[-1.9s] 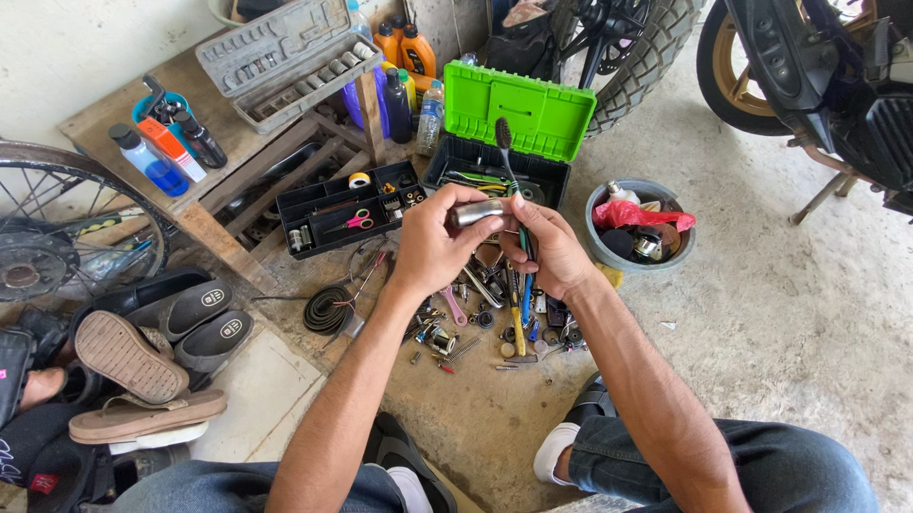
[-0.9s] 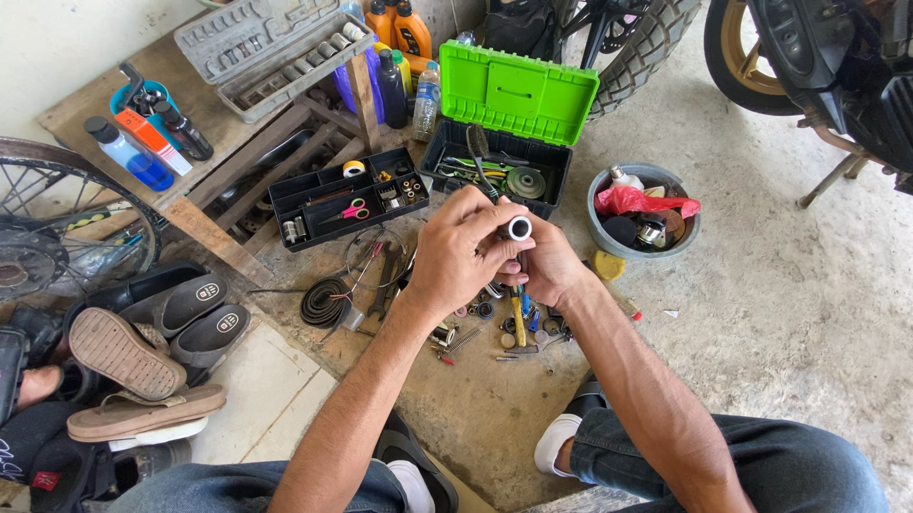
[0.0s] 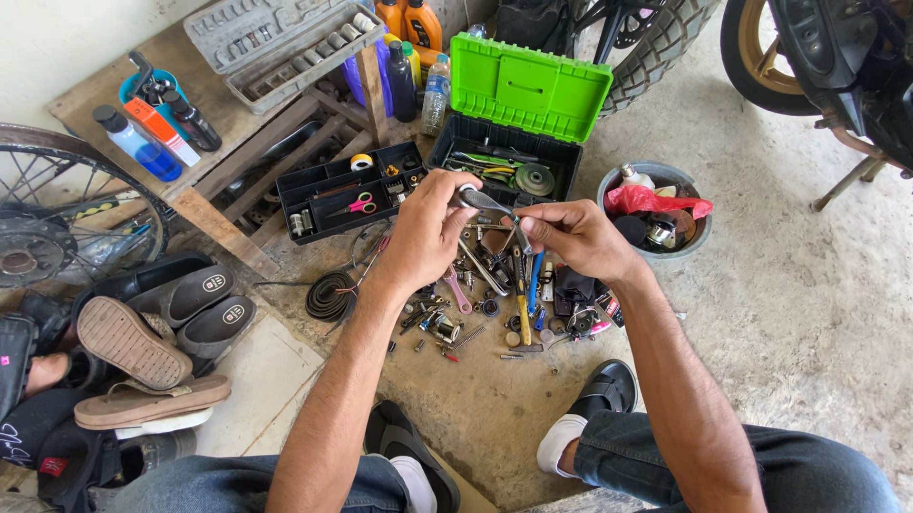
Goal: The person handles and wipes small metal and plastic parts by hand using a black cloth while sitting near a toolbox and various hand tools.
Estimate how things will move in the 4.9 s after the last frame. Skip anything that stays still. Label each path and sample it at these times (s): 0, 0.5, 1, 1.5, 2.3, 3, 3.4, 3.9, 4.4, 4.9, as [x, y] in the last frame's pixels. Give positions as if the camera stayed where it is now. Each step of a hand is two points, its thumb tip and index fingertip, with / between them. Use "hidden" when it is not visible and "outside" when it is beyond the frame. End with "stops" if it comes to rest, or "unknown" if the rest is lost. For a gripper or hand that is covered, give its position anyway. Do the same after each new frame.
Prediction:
silver metal socket: [465, 195] [462, 188] [463, 192] [465, 195] [496, 212] [492, 208] [483, 198] [453, 194] stops
green-handled wire brush: [511, 215] [516, 202] [521, 191] [530, 174] [528, 185] [579, 175] [535, 178] [509, 203] [510, 203] [501, 210]
left hand: [474, 209]/[476, 181] [475, 201]/[471, 176] [478, 206]/[474, 181] [477, 207]/[473, 186] [511, 223]/[508, 192] [512, 221]/[504, 184] [493, 207]/[494, 176] [468, 196]/[458, 164] stops
right hand: [525, 224]/[508, 222] [535, 216]/[517, 215] [535, 206]/[518, 202] [542, 191]/[527, 189] [531, 196]/[503, 221] [518, 202]/[521, 202] [528, 198]/[516, 190] [517, 205]/[509, 220] [514, 209]/[511, 216] [510, 215]/[514, 222]

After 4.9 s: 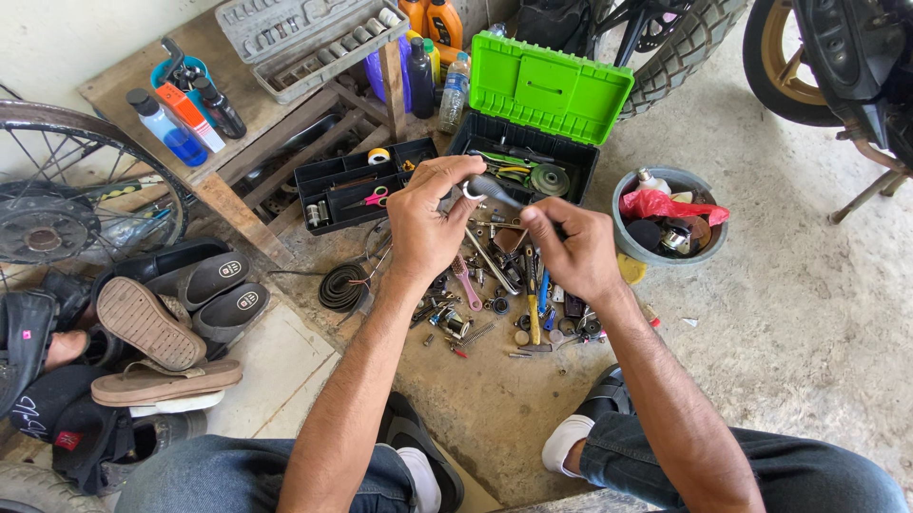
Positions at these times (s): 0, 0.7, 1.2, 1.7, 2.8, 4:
silver metal socket: [472, 188] [523, 204] [531, 191] [527, 190] [488, 182] [462, 245]
green-handled wire brush: [516, 207] [589, 167] [609, 167] [603, 173] [555, 180] [560, 303]
left hand: [482, 190]/[479, 160] [541, 220]/[529, 181] [535, 210]/[525, 169] [526, 210]/[518, 173] [502, 187]/[499, 159] [447, 217]/[469, 231]
right hand: [526, 212]/[529, 219] [562, 196]/[533, 196] [564, 192]/[551, 172] [553, 203]/[548, 173] [561, 191]/[551, 220] [558, 293]/[555, 297]

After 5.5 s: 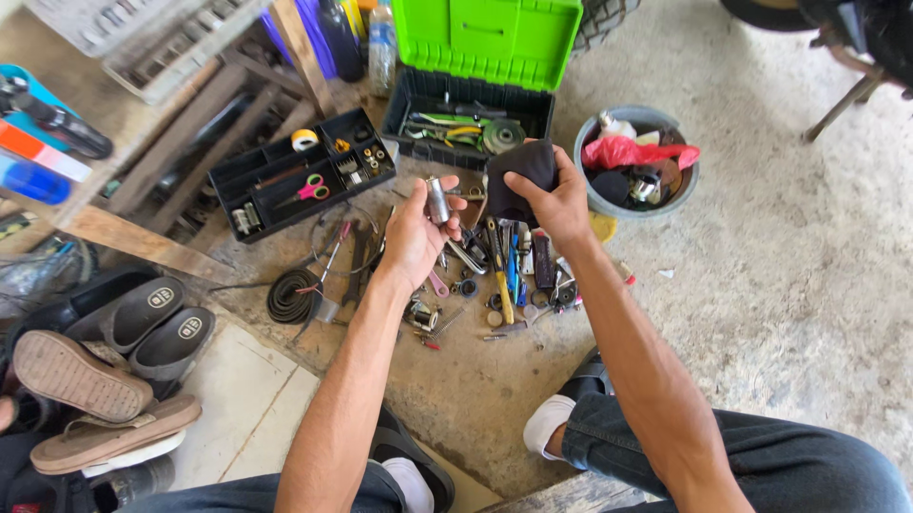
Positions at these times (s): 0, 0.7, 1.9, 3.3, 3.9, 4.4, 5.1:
silver metal socket: [437, 200] hidden [433, 233] [400, 222] [413, 224] [392, 203] [454, 216]
black cloth: [519, 178] [446, 252] [505, 227] [495, 231] [443, 274] [483, 265] [517, 252]
left hand: [416, 178]/[455, 179] [396, 201]/[423, 208] [404, 205]/[446, 232] [358, 196]/[423, 210] [385, 207]/[409, 222] [396, 196]/[415, 216] [467, 211]/[466, 208]
right hand: [509, 178]/[525, 146] [424, 267]/[440, 215] [509, 214]/[504, 170] [476, 233]/[497, 184] [420, 287]/[426, 248] [484, 237]/[473, 234] [515, 246]/[526, 235]

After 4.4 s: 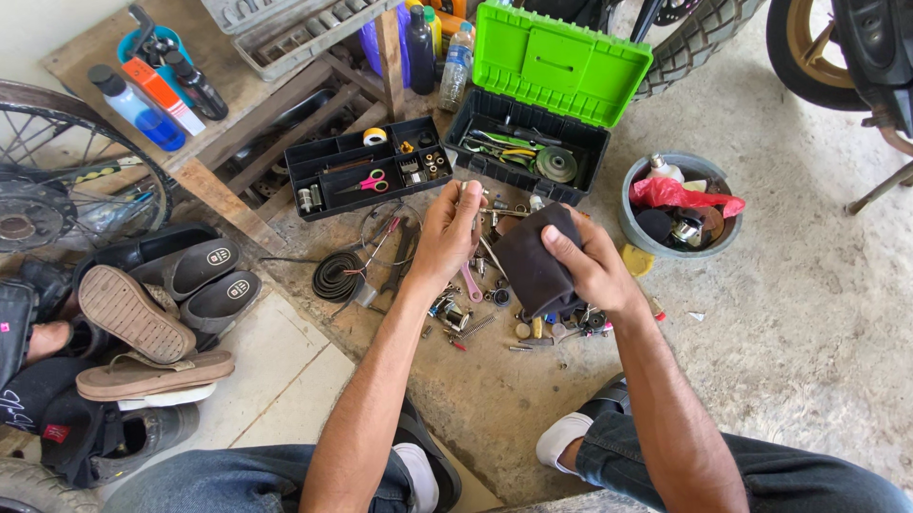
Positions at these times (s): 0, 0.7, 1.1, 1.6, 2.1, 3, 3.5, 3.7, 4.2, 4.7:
silver metal socket: [465, 192] [502, 224] [502, 235] [494, 221] [511, 194] [557, 243] [550, 245] [559, 222] [456, 191] [387, 173]
black cloth: [539, 259] [552, 267] [572, 288] [578, 283] [592, 285] stops
left hand: [472, 186]/[481, 209] [515, 221]/[513, 220] [516, 236]/[513, 232] [506, 224]/[503, 219] [520, 203]/[519, 183] [575, 253]/[558, 222] [578, 260]/[565, 222] [572, 238]/[554, 202] [452, 230]/[450, 170] [395, 202]/[388, 140]
right hand: [547, 231]/[533, 230] [551, 263]/[562, 256] [577, 286]/[590, 284] [582, 270]/[600, 262] [560, 187]/[552, 184] [557, 238]/[540, 225] [578, 220]/[556, 210] [592, 213]/[596, 198] [497, 159]/[489, 159] [404, 147]/[396, 154]

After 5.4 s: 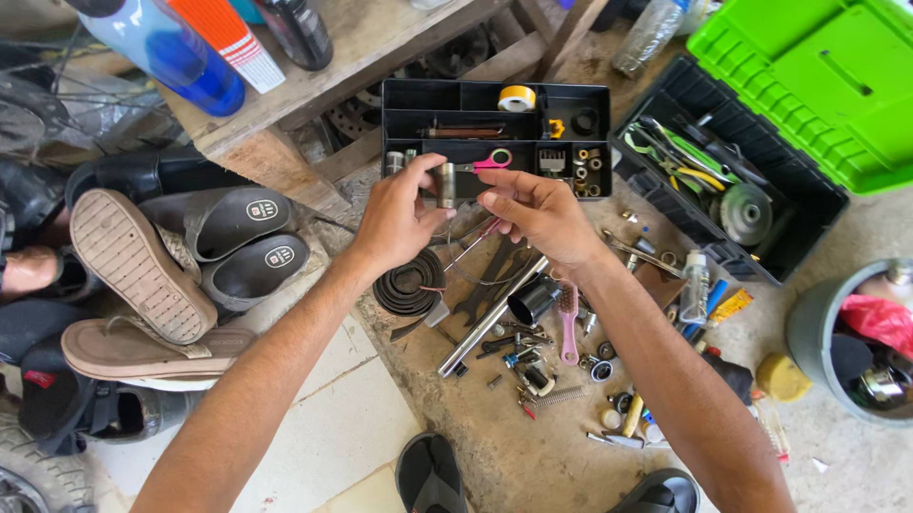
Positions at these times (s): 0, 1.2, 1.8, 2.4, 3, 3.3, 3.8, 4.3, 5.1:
silver metal socket: [445, 185] [418, 166] [412, 178] [406, 193] stops
black cylindrical sleeve: [534, 299] [534, 299] [534, 299] [534, 299] [534, 299] [534, 299] [521, 309] [569, 282] outside
left hand: [457, 215]/[446, 158] [422, 193]/[416, 138] [463, 195]/[461, 149] [486, 306]/[511, 274] [513, 312]/[524, 286] [518, 318]/[530, 288] [517, 327]/[490, 288] [561, 280]/[519, 266] [815, 375]/[838, 431]
right hand: [487, 200]/[480, 179] [486, 189]/[488, 178] [609, 209]/[607, 195] [700, 291]/[694, 289] [650, 347]/[648, 341] [633, 338]/[629, 336] [612, 336]/[609, 335] [671, 323]/[663, 322] outside/[866, 440]

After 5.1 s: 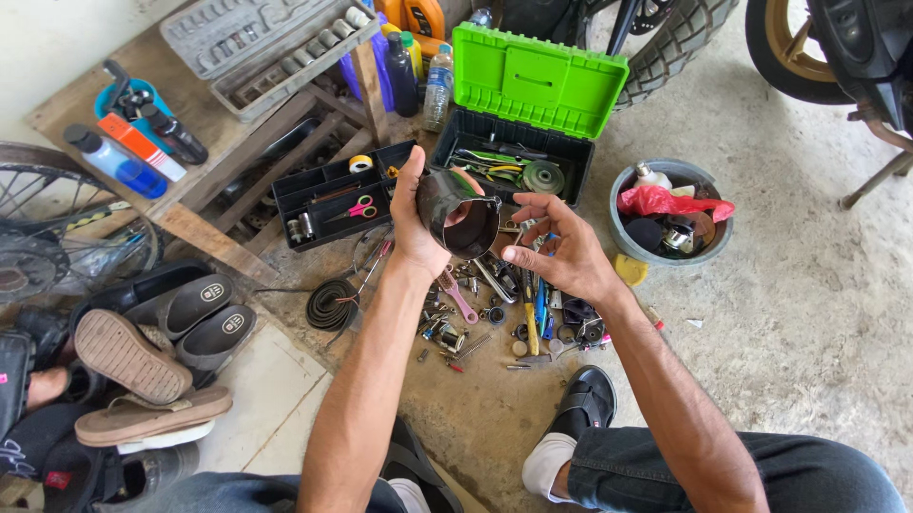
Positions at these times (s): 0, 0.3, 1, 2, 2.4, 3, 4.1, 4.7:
green-handled wire brush: hidden hidden hidden hidden hidden [541, 303] [555, 203] [536, 201]
black cylindrical sleeve: [458, 214] [457, 222] [534, 248] [431, 215] [424, 243] [452, 252] [454, 183] [466, 196]
left hand: [409, 150]/[468, 186] [412, 165]/[465, 195] [594, 299]/[538, 211] [470, 230]/[444, 195] [454, 258]/[429, 233] [477, 268]/[458, 241] [451, 204]/[472, 154] [450, 218]/[487, 171]
right hand: [506, 257]/[517, 201] [517, 236]/[511, 212] [554, 202]/[513, 227] [572, 204]/[544, 219] [530, 284]/[538, 288] [535, 313]/[549, 314] [561, 213]/[561, 195] [548, 201]/[549, 182]

